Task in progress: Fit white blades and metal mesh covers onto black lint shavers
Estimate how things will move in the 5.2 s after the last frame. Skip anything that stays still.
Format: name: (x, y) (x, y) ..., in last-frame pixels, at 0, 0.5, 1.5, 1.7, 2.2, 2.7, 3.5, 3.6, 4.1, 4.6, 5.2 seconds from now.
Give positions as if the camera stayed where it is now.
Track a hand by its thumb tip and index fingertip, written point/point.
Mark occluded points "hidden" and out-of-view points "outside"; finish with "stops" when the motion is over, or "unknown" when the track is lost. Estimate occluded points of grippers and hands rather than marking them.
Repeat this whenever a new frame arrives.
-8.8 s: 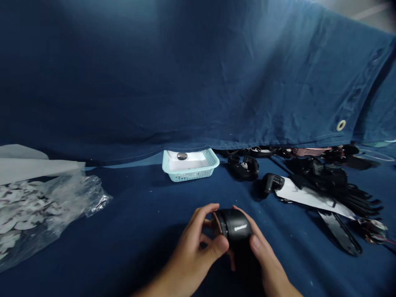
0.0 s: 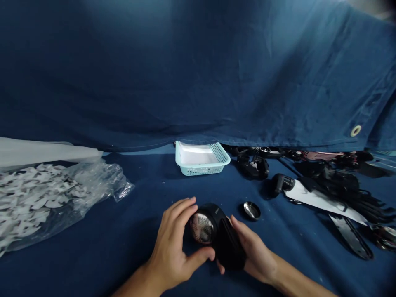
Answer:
black lint shaver: (220, 234) (217, 225) (222, 231) (221, 232) (221, 230) (220, 230) (226, 238) (228, 250) (228, 257) (230, 255) (226, 230)
left hand: (210, 251)/(197, 210) (198, 227)/(198, 205) (215, 247)/(203, 213) (214, 245)/(204, 214) (214, 244)/(204, 213) (214, 242)/(204, 214) (217, 243)/(204, 210) (217, 249)/(204, 210) (218, 273)/(208, 219) (216, 262)/(210, 217) (205, 229)/(203, 200)
right hand: (227, 218)/(205, 228) (229, 241)/(220, 205) (235, 234)/(218, 209) (234, 234)/(217, 209) (233, 230)/(218, 209) (234, 232)/(220, 210) (229, 217)/(212, 231) (228, 219)/(209, 244) (251, 270)/(229, 234) (229, 224)/(210, 252) (231, 219)/(213, 212)

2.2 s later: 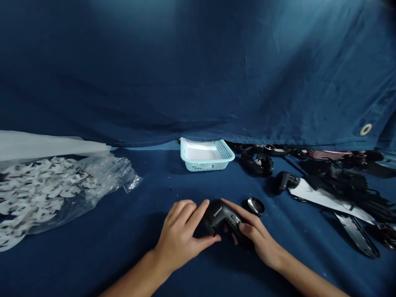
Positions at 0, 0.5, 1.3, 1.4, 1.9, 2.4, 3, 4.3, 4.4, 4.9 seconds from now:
black lint shaver: (225, 220) (225, 220) (230, 228) (232, 238) (232, 245) (234, 243) (230, 221) stops
left hand: (218, 233)/(209, 203) (219, 231)/(209, 204) (221, 232)/(209, 200) (222, 237)/(209, 201) (222, 259)/(213, 210) (220, 249)/(215, 207) (209, 219)/(208, 192) (204, 221)/(212, 198) stops
right hand: (237, 221)/(222, 201) (238, 222)/(224, 202) (233, 209)/(216, 221) (231, 211)/(213, 233) (255, 257)/(232, 225) (233, 216)/(214, 240) (235, 210)/(218, 204) (236, 231)/(225, 196) (237, 233)/(226, 194) (234, 212)/(225, 195)

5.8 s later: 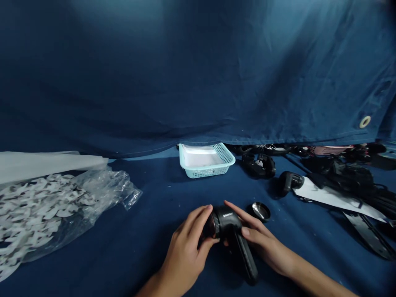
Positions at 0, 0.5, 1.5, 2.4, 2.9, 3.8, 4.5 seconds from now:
black lint shaver: (234, 234) (239, 254) (235, 258) (230, 252) (229, 251) (231, 229) (230, 226)
left hand: (208, 234)/(212, 208) (233, 271)/(213, 218) outside/(251, 232) (241, 284)/(224, 225) (240, 274)/(221, 220) (219, 238)/(205, 202) (221, 236)/(208, 201)
right hand: (241, 229)/(227, 204) (240, 228)/(220, 247) (240, 256)/(218, 257) (240, 242)/(231, 246) (241, 248)/(231, 247) (244, 226)/(226, 209) (241, 235)/(225, 208)

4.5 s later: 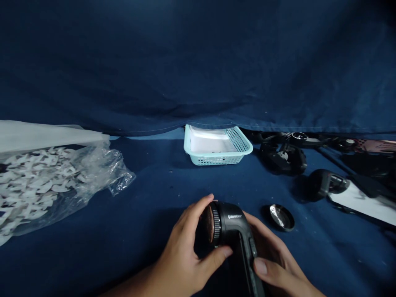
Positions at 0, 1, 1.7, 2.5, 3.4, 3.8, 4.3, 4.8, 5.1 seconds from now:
black lint shaver: (239, 241) (237, 251) (238, 261) (238, 264) (239, 266) (234, 255) (230, 249) stops
left hand: (223, 246)/(211, 199) (225, 250)/(221, 216) (218, 255)/(225, 241) (226, 263)/(230, 235) (230, 266)/(230, 235) (226, 258)/(226, 224) (221, 260)/(224, 218) (226, 260)/(225, 220) (225, 258)/(225, 219)
right hand: (257, 264)/(233, 213) (252, 270)/(234, 218) (255, 296)/(239, 230) outside/(238, 236) (251, 292)/(242, 231) outside/(227, 244) outside/(229, 244) outside/(231, 255) outside/(232, 251)

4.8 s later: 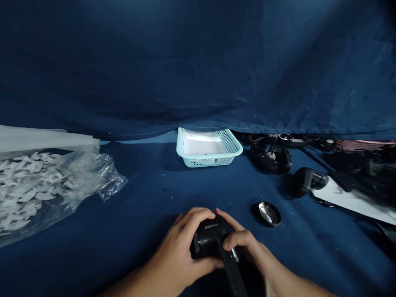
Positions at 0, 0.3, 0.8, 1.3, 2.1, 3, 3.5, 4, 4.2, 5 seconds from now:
black lint shaver: (222, 248) (222, 247) (225, 251) (227, 257) (229, 257) (225, 257) (226, 257) (227, 256) (226, 255) (224, 254)
left hand: (217, 259)/(216, 220) (217, 257)/(216, 218) (219, 258)/(217, 219) (221, 265)/(219, 227) (221, 267)/(219, 229) (211, 254)/(217, 222) (211, 256)/(218, 223) (212, 260)/(220, 223) (217, 263)/(223, 225) (222, 273)/(221, 223)
right hand: outside/(222, 252) outside/(223, 249) (247, 295)/(223, 216) (245, 286)/(226, 224) (245, 286)/(229, 225) (273, 230)/(274, 236) (297, 209)/(299, 214) (289, 213)/(291, 220) (283, 214)/(283, 220) (297, 223)/(290, 201)

